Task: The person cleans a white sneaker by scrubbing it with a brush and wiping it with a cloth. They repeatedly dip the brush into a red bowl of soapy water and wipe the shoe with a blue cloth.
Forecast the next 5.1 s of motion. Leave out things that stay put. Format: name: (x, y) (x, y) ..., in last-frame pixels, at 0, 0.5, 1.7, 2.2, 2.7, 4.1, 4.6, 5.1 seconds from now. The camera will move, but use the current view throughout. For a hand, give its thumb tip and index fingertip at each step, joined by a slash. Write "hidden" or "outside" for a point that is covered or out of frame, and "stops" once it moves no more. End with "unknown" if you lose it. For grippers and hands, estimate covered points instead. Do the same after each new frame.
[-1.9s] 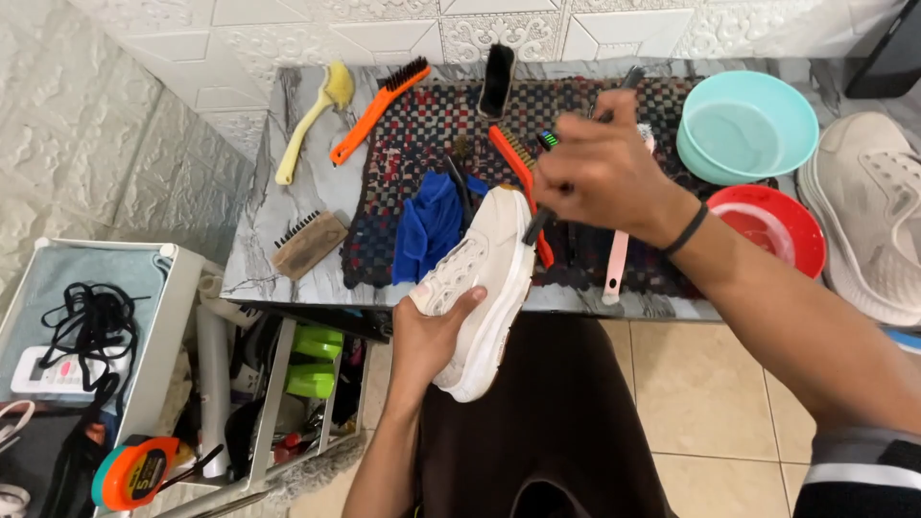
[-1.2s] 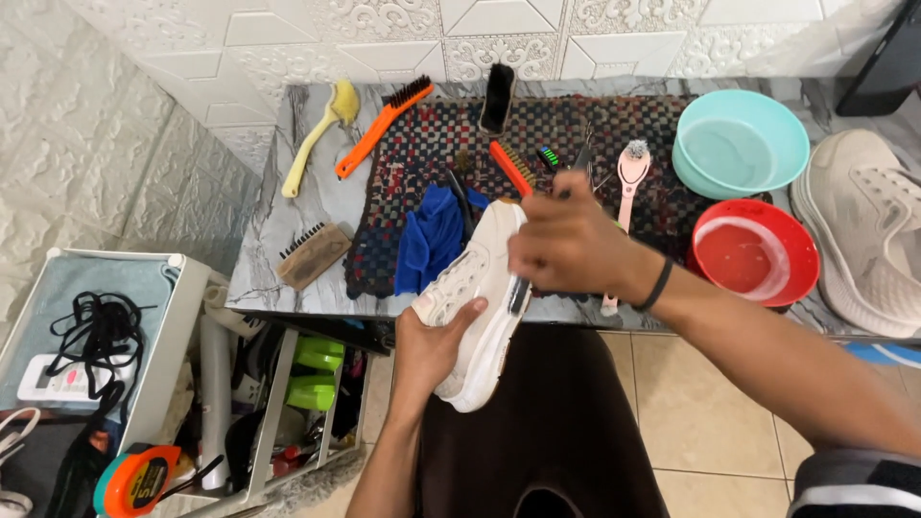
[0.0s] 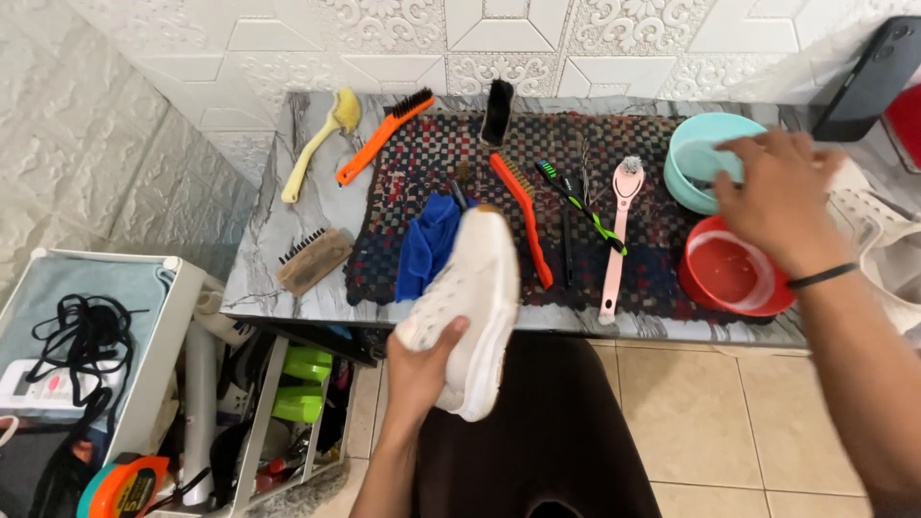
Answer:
white sneaker: (471, 309) (369, 295) (369, 299) (393, 334) (448, 299) (503, 287) stops
black toothbrush: (753, 189) (742, 195) (742, 195) (742, 195) (742, 195) (744, 195) (604, 143) (580, 149)
blue cloth: (429, 245) (434, 244) (416, 253) (417, 224) stops
left hand: (465, 322)/(452, 306) (389, 330)/(360, 306) (408, 322)/(395, 317) (402, 366)/(382, 332) (447, 315)/(428, 285) (494, 295)/(490, 275) (494, 292)/(493, 271) (506, 285)/(494, 269)
right hand: (719, 173)/(721, 151) (436, 233)/(438, 220) (382, 253)/(392, 238) (390, 187)/(404, 175) (734, 163)/(717, 139) (735, 221)/(717, 206) (560, 165)/(591, 168) (547, 175)/(579, 173)

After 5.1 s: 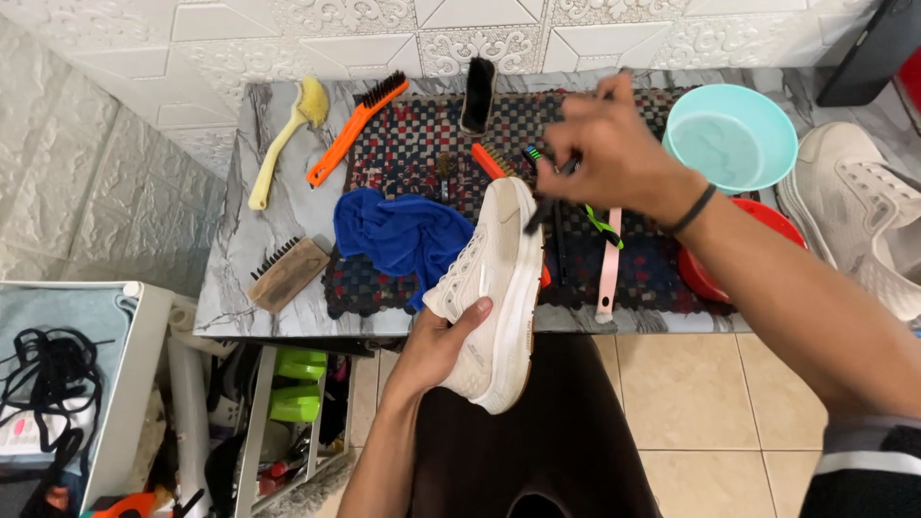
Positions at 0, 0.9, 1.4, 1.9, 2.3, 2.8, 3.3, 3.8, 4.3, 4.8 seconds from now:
black toothbrush: (574, 155) (594, 183) (610, 178) (607, 172) (592, 226) (593, 206) (590, 167) (589, 161) (576, 183) (572, 205)
right hand: (538, 169)/(573, 166) (549, 175)/(582, 183) (561, 159)/(590, 177) (544, 166)/(578, 176) (534, 207)/(570, 217) (542, 188)/(551, 209) (533, 171)/(547, 191) (523, 168)/(558, 181) (515, 192)/(542, 196) (526, 204)/(545, 224)

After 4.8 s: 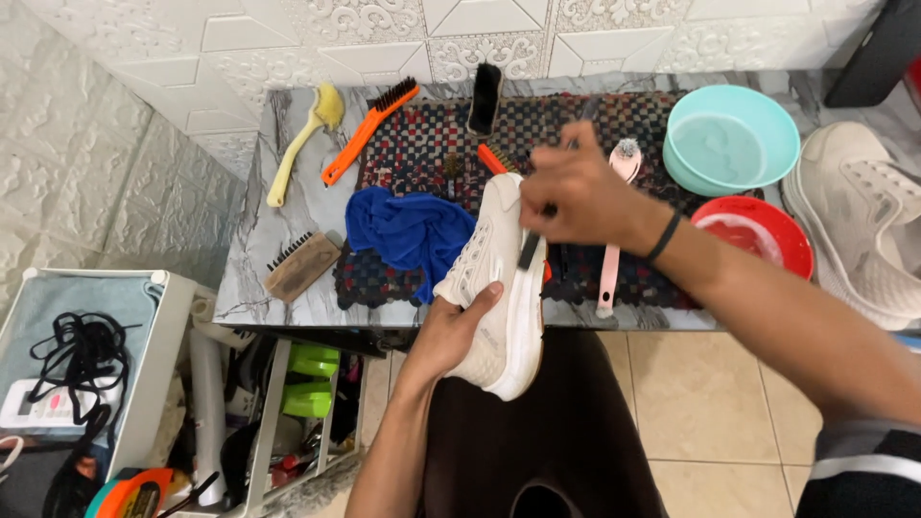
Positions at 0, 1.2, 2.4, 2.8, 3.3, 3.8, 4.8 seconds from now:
black toothbrush: (557, 190) (619, 112) (799, 244) (719, 205) (578, 190) (564, 209) (604, 187)
left hand: (498, 285)/(493, 258) (502, 288)/(494, 264) (503, 285)/(499, 267) (503, 287)/(494, 261) (512, 278)/(495, 266) stops
right hand: (527, 200)/(545, 220) (580, 118)/(603, 146) (813, 255)/(798, 244) (681, 201)/(702, 208) (539, 188)/(569, 197) (537, 197)/(572, 215) (571, 174)/(608, 196)

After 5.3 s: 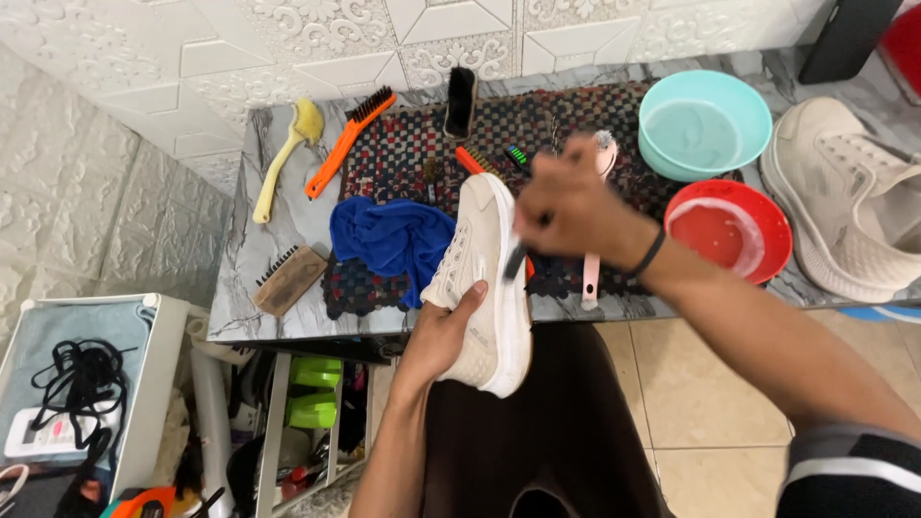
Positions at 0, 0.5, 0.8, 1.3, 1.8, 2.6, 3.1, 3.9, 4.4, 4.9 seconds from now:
black toothbrush: (548, 211) (534, 233) (532, 236) (541, 211) (550, 191) (549, 193) (560, 184) (755, 146) (768, 223) (690, 197)
left hand: (493, 277)/(477, 264) (493, 275)/(480, 264) (489, 276)/(479, 264) (488, 278)/(479, 263) (489, 277)/(479, 263) (489, 279)/(477, 261) (487, 281)/(477, 267) (475, 287)/(471, 260) (473, 289)/(469, 268) (469, 283)/(473, 262)
right hand: (513, 218)/(535, 216) (502, 227)/(532, 239) (504, 225)/(539, 244) (504, 211)/(530, 220) (513, 188)/(542, 199) (515, 189)/(546, 203) (524, 176)/(546, 194) (775, 157)/(751, 145) (769, 235)/(766, 218) (656, 201)/(676, 207)

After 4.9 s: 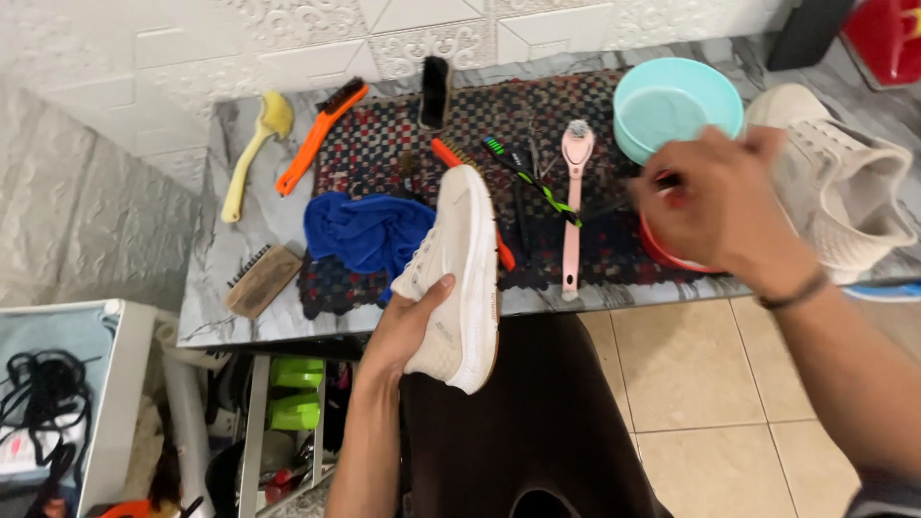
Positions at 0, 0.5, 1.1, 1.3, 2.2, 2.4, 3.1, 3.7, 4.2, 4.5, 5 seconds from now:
black toothbrush: (666, 184) (517, 184) (534, 181) (526, 195) (531, 207) (526, 221) (547, 176) (553, 211) (558, 212) (554, 186) (515, 173)
left hand: (449, 276)/(453, 255) (452, 281)/(454, 257) (457, 277)/(454, 253) (469, 272)/(461, 262) (465, 272)/(453, 264) (469, 270)/(456, 258) (469, 276)/(456, 262) (463, 274)/(448, 262) stops
right hand: (633, 189)/(653, 194) (488, 193)/(509, 208) (508, 180)/(532, 200) (491, 200)/(527, 210) (497, 200)/(526, 218) (491, 221)/(522, 245) (500, 175)/(535, 199) (511, 197)/(540, 224) (521, 194)/(545, 225) (511, 177)/(538, 207) (477, 210)/(491, 201)

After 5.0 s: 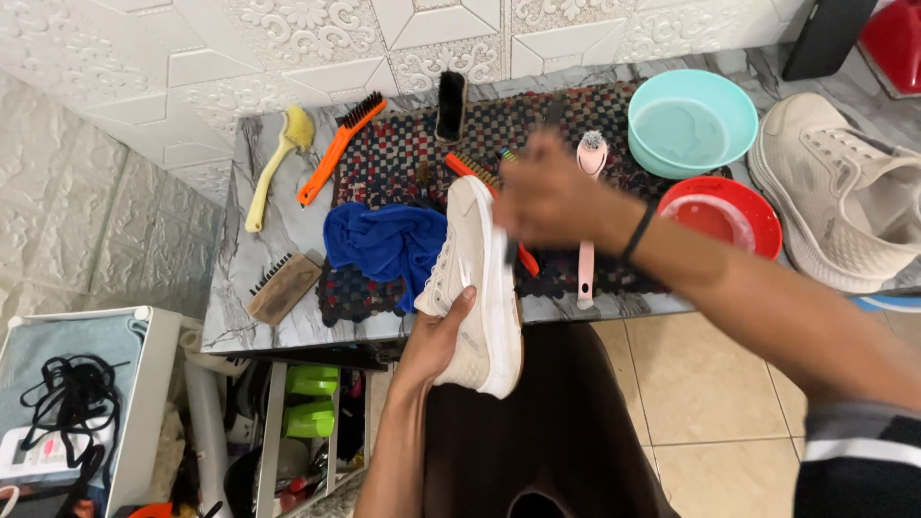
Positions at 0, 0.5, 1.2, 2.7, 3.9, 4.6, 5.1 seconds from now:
black toothbrush: (531, 184) (524, 195) (686, 111) (678, 232) (543, 234) (539, 236) (537, 257)
right hand: (493, 220)/(507, 211) (491, 231)/(505, 225) (658, 71)/(676, 116) (678, 240)/(669, 234) (512, 231)/(533, 238) (503, 242)/(527, 247) (507, 253)/(538, 267)

